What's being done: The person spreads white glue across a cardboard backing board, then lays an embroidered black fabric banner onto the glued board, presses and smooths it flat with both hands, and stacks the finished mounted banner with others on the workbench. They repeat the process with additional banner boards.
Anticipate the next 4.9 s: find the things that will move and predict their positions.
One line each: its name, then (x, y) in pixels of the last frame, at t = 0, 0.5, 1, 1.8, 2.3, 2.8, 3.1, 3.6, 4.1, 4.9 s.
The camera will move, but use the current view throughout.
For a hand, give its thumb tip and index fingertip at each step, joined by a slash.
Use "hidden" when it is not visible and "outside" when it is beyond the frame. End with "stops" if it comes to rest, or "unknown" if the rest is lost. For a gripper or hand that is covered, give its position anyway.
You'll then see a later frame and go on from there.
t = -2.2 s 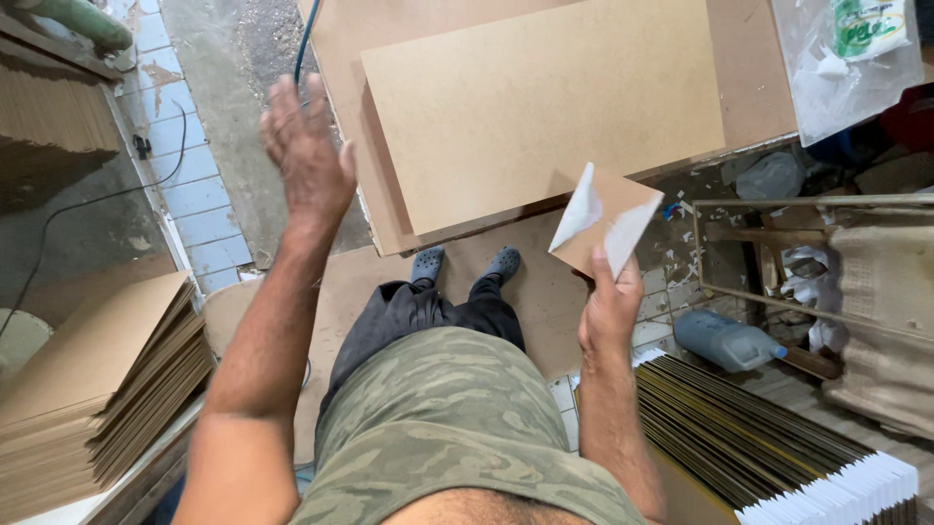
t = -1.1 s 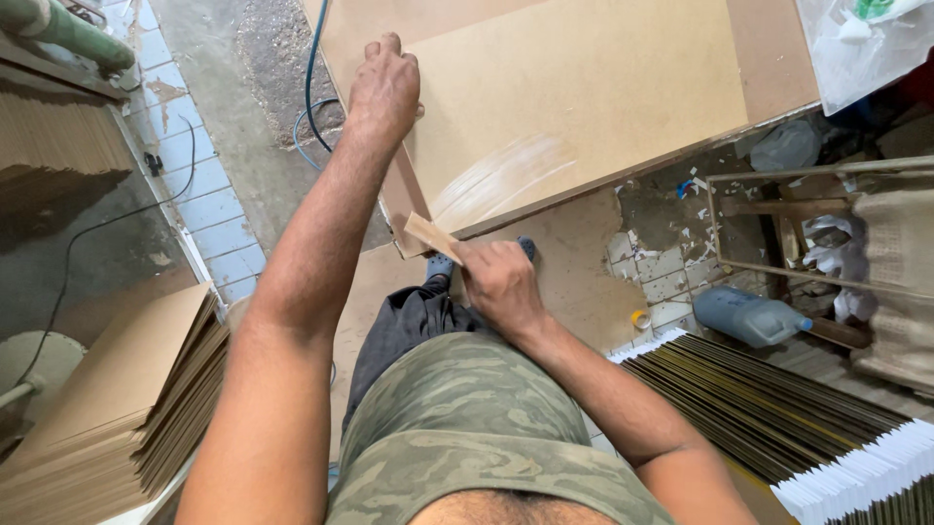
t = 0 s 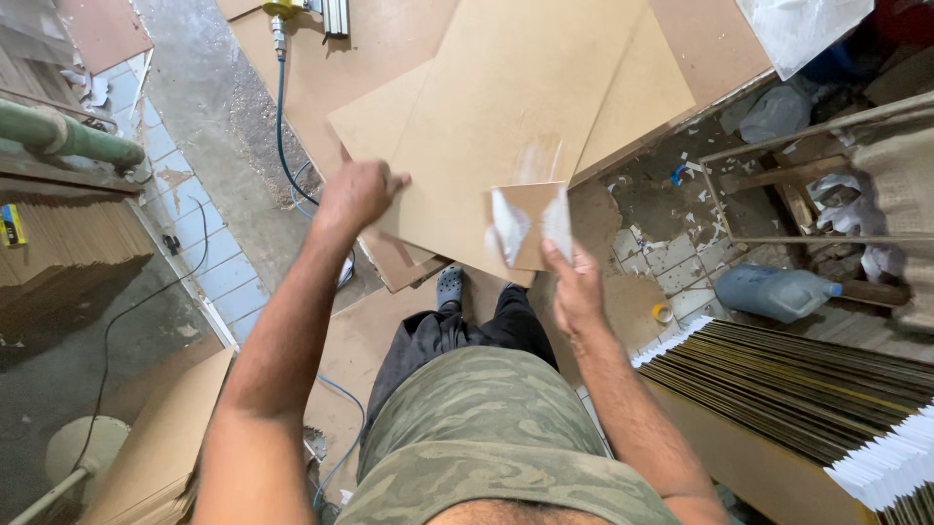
rectangular tan backing board: (518, 95) (504, 100) (504, 103) (498, 93) (568, 115) (549, 126) (506, 111) (511, 112) (513, 111) (501, 120)
small cardboard glue spreader: (531, 226) (644, 202) (536, 306) (490, 239) (665, 260) (709, 114) (656, 66) (655, 67) (652, 92) (614, 75)
left hand: (413, 179)/(384, 188) (463, 215)/(444, 219) (447, 207)/(437, 143) (448, 203)/(438, 141) (526, 276)/(524, 215) (456, 264)/(402, 209) (432, 267)/(376, 239) (433, 268)/(380, 239) (434, 268)/(384, 239) (374, 190)/(367, 190)
right hand: (550, 247)/(546, 232) (642, 228)/(645, 212) (576, 315)/(557, 293) (519, 247)/(511, 241) (675, 277)/(672, 267) (725, 131)/(718, 121) (678, 75)/(666, 71) (675, 83)/(672, 84) (680, 129)/(675, 111) (597, 100)/(604, 98)

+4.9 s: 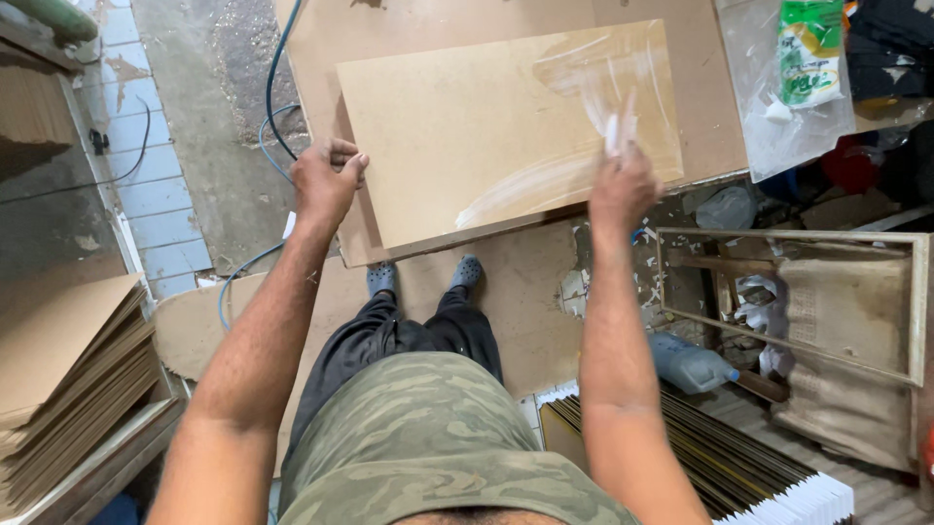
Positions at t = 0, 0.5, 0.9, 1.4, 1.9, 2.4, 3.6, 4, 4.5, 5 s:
rectangular tan backing board: (511, 131) (507, 132) (509, 129) (513, 129) (523, 130) (533, 140) (543, 71) (540, 74) (544, 72) (546, 91)
small cardboard glue spreader: (623, 128) (621, 115) (363, 249) (453, 203) (535, 236) (714, 222) (612, 189) (656, 177) (588, 170) (637, 251)
left hand: (362, 155)/(355, 152) (365, 154)/(358, 153) (366, 153)/(359, 153) (367, 154)/(358, 154) (371, 130)/(359, 135) (392, 125)/(388, 115) (482, 179)/(474, 130) (484, 181)/(476, 134) (474, 167)/(479, 133) (499, 222)/(525, 192)
right hand: (601, 146)/(607, 146) (608, 128)/(607, 131) (408, 255)/(399, 240) (466, 235)/(466, 227) (541, 253)/(540, 254) (712, 241)/(702, 233) (621, 223)/(615, 199) (645, 221)/(648, 200) (582, 200)/(580, 192) (642, 273)/(638, 264)

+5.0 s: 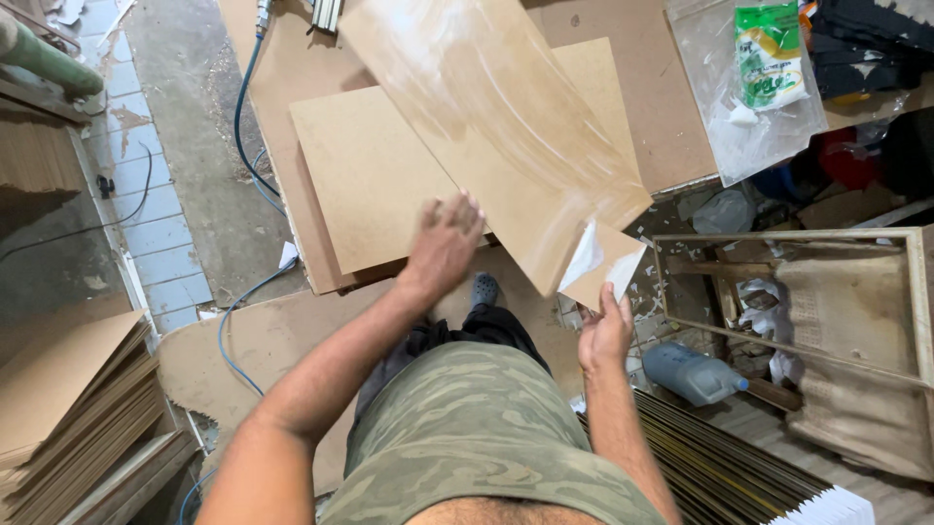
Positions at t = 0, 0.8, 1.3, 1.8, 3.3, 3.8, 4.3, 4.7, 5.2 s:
rectangular tan backing board: (493, 117) (441, 163) (422, 171) (434, 165) (424, 167) (398, 171) (416, 171) (377, 194) (377, 194)
small cardboard glue spreader: (601, 265) (618, 160) (611, 151) (625, 163) (683, 180) (685, 159) stops
bunch of black embroidered banners: (868, 44) (868, 44) (868, 44) (868, 44) (868, 44) (868, 44) (868, 44) (868, 44) outside
left hand: (460, 245)/(483, 214) (378, 271)/(334, 223) (370, 275)/(312, 231) (374, 274)/(318, 225) (372, 274)/(320, 226) (366, 265)/(322, 216) (363, 266)/(307, 225) (405, 274)/(366, 275) (553, 265)/(527, 267)
right hand: (610, 287)/(606, 278) (642, 170)/(634, 163) (641, 180)/(638, 165) (631, 192)/(631, 181) (685, 186)/(688, 184) (636, 195)/(658, 166) (624, 194)/(630, 189) (683, 174)/(687, 159) (882, 19)/(901, 3)

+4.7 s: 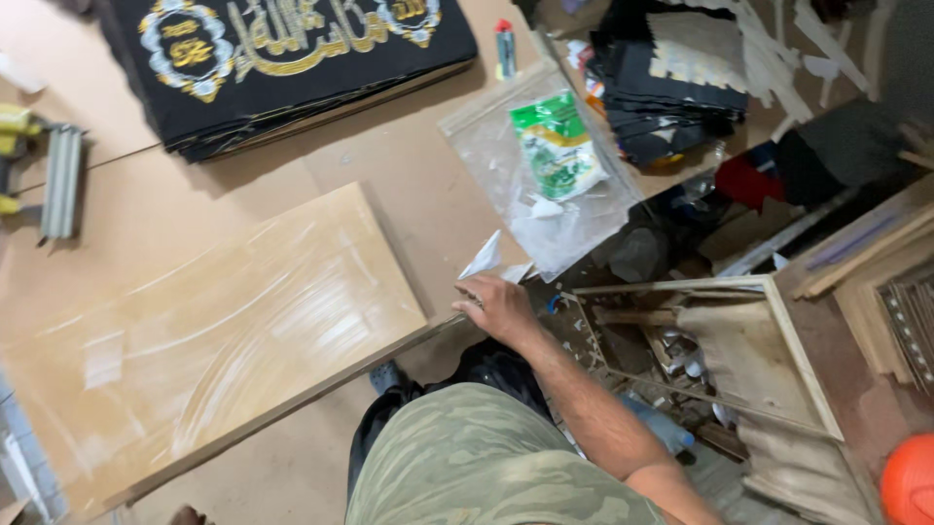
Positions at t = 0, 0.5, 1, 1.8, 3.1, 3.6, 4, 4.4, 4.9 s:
bunch of black embroidered banners: (674, 70) (689, 50) (671, 41) (794, 4) (639, 183) (653, 147) (705, 74) (655, 85) (648, 83)
left hand: (204, 457)/(167, 464) (392, 394)/(373, 398) (444, 391)/(433, 400) (515, 263)/(518, 266) (678, 159)/(710, 159) (660, 129)/(687, 129) (644, 64)/(656, 73) (595, 141)/(574, 136) (500, 245)/(489, 240)
right hand: (460, 302)/(464, 284) (642, 100)/(653, 85) (712, 43)/(708, 31) outside (752, 166)/(754, 139) (804, 98)/(803, 93) (917, 16)/(919, 19) (678, 130)/(688, 107) (648, 103)/(647, 98)

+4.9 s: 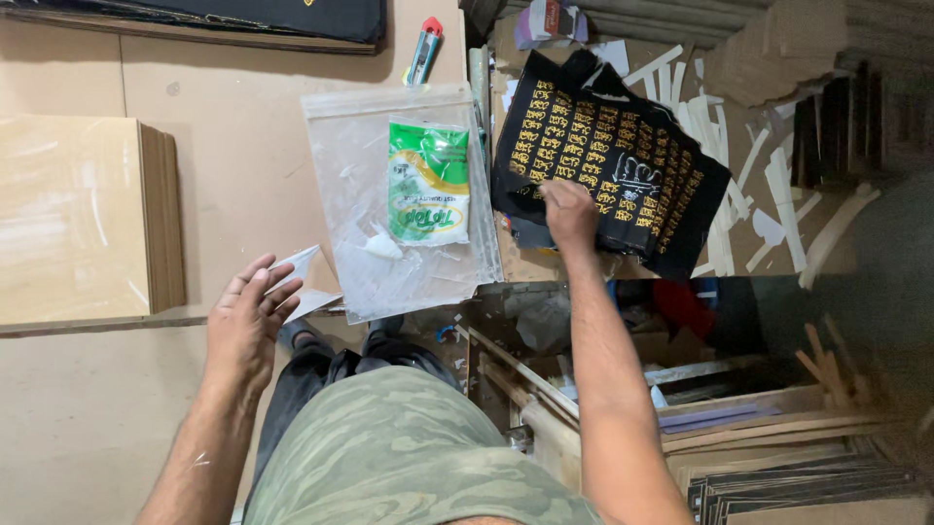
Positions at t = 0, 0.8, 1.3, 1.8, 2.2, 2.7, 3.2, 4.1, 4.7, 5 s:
black banner with gold embroidery: (610, 163) (579, 278) (481, 390) outside outside outside outside outside outside outside
left hand: (262, 271)/(271, 258) (505, 221)/(507, 223) (481, 368)/(493, 371) unknown
right hand: (548, 186)/(549, 181) (521, 362)/(545, 380) (507, 467)/(576, 414) (165, 414)/(161, 394) outside outside (126, 373)/(127, 359) (135, 133)/(146, 137) (131, 121)/(142, 113) (136, 121)/(152, 113)

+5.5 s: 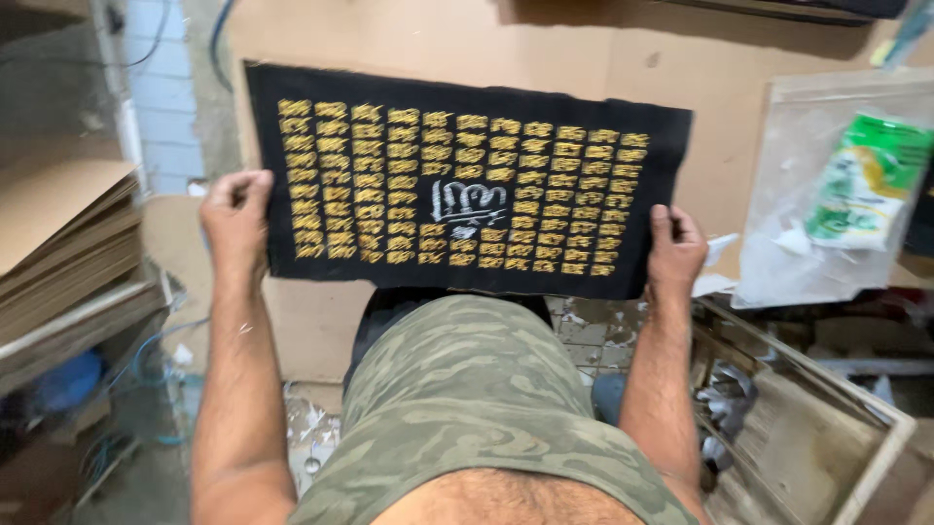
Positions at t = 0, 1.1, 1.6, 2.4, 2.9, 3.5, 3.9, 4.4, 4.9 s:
left hand: (265, 173)/(262, 174) (260, 189)/(255, 209) (256, 183)/(262, 195) (252, 71)/(251, 95) (250, 71)/(250, 100) (249, 70)/(251, 97) (521, 150)/(524, 114) (642, 194)/(661, 141) (642, 196)/(662, 141)
right hand: (659, 209)/(659, 206) (657, 217)/(645, 235) (651, 209)/(639, 222) (691, 108)/(666, 121) (690, 145)/(660, 156) (671, 154)/(643, 153) (672, 151)/(643, 155) (665, 226)/(645, 243) (649, 258)/(635, 283)

